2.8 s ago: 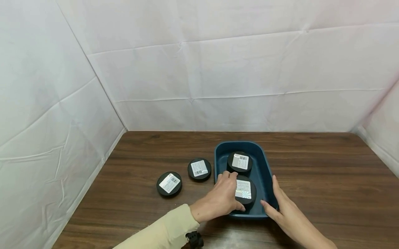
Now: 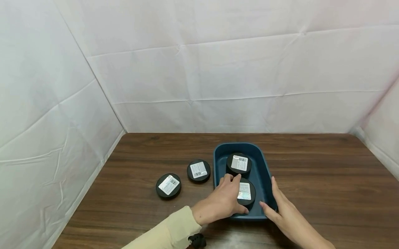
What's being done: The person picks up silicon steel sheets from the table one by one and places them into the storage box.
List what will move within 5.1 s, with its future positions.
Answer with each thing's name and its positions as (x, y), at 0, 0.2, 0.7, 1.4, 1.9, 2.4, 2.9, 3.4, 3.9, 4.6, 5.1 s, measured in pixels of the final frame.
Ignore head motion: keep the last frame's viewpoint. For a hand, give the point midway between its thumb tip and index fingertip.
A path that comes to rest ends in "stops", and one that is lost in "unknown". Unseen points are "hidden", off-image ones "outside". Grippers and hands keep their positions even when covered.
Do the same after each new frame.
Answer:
left hand: (244, 189) (244, 189) (242, 188) (241, 191) (238, 195) (230, 194) (225, 196) (224, 197) (217, 199) (212, 195) (209, 194)

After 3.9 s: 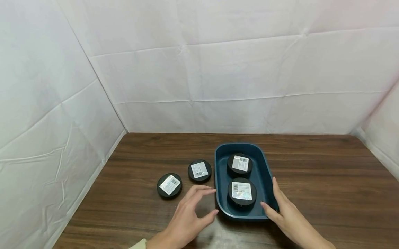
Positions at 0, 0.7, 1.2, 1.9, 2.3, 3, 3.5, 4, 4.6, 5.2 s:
left hand: (218, 199) (213, 195) (210, 194) (203, 193) (198, 191) (194, 189) (189, 187) (187, 187) (182, 186) (176, 183)

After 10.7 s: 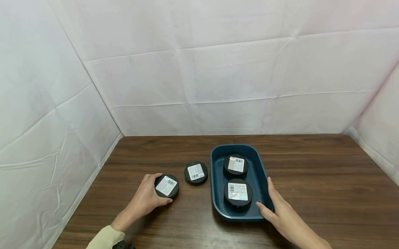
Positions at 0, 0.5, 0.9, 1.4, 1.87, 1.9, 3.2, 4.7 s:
black round disc with white label: (166, 186) (167, 187) (168, 187) (169, 188) (170, 189) (170, 189) (180, 189) (193, 186)
left hand: (170, 185) (170, 185) (170, 186) (172, 187) (174, 187) (174, 187) (185, 187) (197, 184)

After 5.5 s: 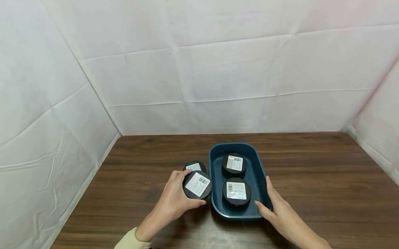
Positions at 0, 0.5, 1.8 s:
black round disc with white label: (198, 185) (203, 187) (214, 185)
left hand: (200, 183) (206, 185) (215, 183)

